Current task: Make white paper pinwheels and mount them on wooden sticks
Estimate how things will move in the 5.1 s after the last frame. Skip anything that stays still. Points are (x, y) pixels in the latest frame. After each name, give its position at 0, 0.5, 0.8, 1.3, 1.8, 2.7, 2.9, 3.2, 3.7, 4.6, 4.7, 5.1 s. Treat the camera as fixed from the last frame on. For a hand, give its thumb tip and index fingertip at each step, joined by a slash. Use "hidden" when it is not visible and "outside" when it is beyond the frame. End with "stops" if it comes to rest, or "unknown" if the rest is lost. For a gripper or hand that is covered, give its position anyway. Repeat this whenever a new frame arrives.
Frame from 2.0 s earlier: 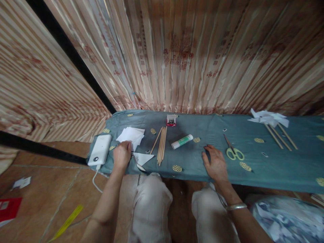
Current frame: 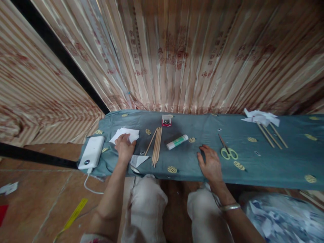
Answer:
left hand: (134, 141)/(131, 135) (133, 140)/(129, 135) (133, 141)/(131, 137) (133, 142)/(132, 139) (128, 140)/(128, 140) (131, 141)/(130, 142) (132, 141)/(133, 141) (180, 235)/(194, 227) (197, 197)/(201, 202) (128, 150)/(126, 145) (127, 149)/(127, 145) (122, 146)/(124, 145)

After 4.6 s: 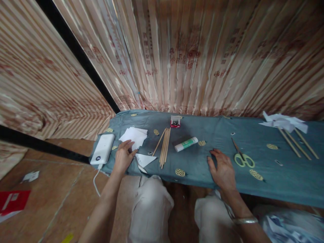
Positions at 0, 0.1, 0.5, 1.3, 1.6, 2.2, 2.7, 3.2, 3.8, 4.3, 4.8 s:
square sheet of white paper: (133, 137) (133, 137) (133, 137) (133, 136) (133, 136) (131, 136) (125, 137) (120, 138) (125, 140) (233, 164) (230, 161)
left hand: (136, 149)/(135, 143) (135, 148)/(135, 144) (131, 144)/(133, 144) (131, 144)/(132, 144) (131, 142)/(130, 142) (132, 145)/(131, 144) (131, 145)/(129, 145) (122, 143)/(121, 143) (125, 141)/(123, 141) (202, 157)/(195, 156) (207, 159)/(200, 151)

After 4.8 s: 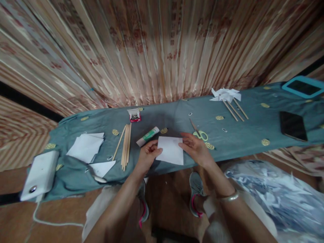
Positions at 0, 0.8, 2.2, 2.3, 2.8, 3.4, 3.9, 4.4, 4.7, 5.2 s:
square sheet of white paper: (170, 150) (170, 147) (162, 146) (161, 148) (161, 148) (162, 148) (164, 147) stops
left hand: (164, 149)/(160, 142) (162, 156)/(162, 147) (166, 163)/(170, 151) (170, 168)/(172, 155) (170, 170)/(171, 155) (171, 170)/(171, 156) (169, 170)/(171, 155) (157, 173)/(164, 159) (151, 178)/(156, 164) (154, 180)/(157, 165)
right hand: (179, 143)/(179, 136) (178, 157)/(175, 158) (168, 144)/(166, 146) (168, 144)/(167, 146) (168, 145)/(167, 146) (168, 144)/(168, 146) (169, 147)/(172, 138) (175, 146)/(173, 139) (180, 146)/(173, 140) (175, 148)/(172, 146)

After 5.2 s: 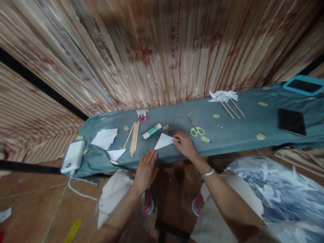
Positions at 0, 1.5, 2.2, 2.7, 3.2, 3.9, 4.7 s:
square sheet of white paper: (165, 141) (180, 140) (182, 144) (177, 145) (173, 142) (172, 141) (172, 140)
left hand: (155, 166)/(158, 153) (176, 144)/(176, 130) (173, 146)/(177, 147) (174, 152)/(177, 152) (169, 148)/(169, 149) (179, 158)/(180, 146) (180, 158)/(178, 145)
right hand: (174, 140)/(171, 139) (184, 140)/(179, 140) (191, 150)/(185, 145) (185, 150)/(181, 146) (180, 143)/(180, 146) (179, 141)/(181, 144) (179, 139)/(182, 144)

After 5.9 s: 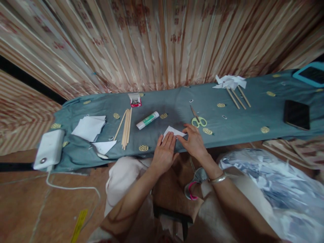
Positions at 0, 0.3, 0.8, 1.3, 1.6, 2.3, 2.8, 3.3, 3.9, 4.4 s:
square sheet of white paper: (173, 132) (173, 133) (171, 135) (172, 134) (172, 135) (169, 131) (170, 132) (163, 124) (158, 116) (160, 116)
scissors with light green handles: (197, 118) (197, 118) (197, 118) (197, 118) (197, 118) (197, 118) (197, 118) (190, 121) (180, 138) (175, 146)
left hand: (178, 152)/(176, 137) (171, 155)/(170, 139) (161, 157)/(162, 142) (158, 159)/(159, 144) (159, 158)/(159, 144) (167, 137)/(163, 145) (163, 134)/(161, 135) (155, 123)/(153, 123) (151, 118)/(150, 121) (154, 117)/(153, 120)
right hand: (178, 135)/(181, 134) (176, 136)/(180, 134) (185, 135)/(185, 135) (190, 133)/(185, 132) (181, 137)/(179, 133) (181, 133)/(178, 132) (199, 122)/(199, 119) (193, 124)/(195, 122) (180, 141)/(177, 138) (175, 152)/(168, 147)

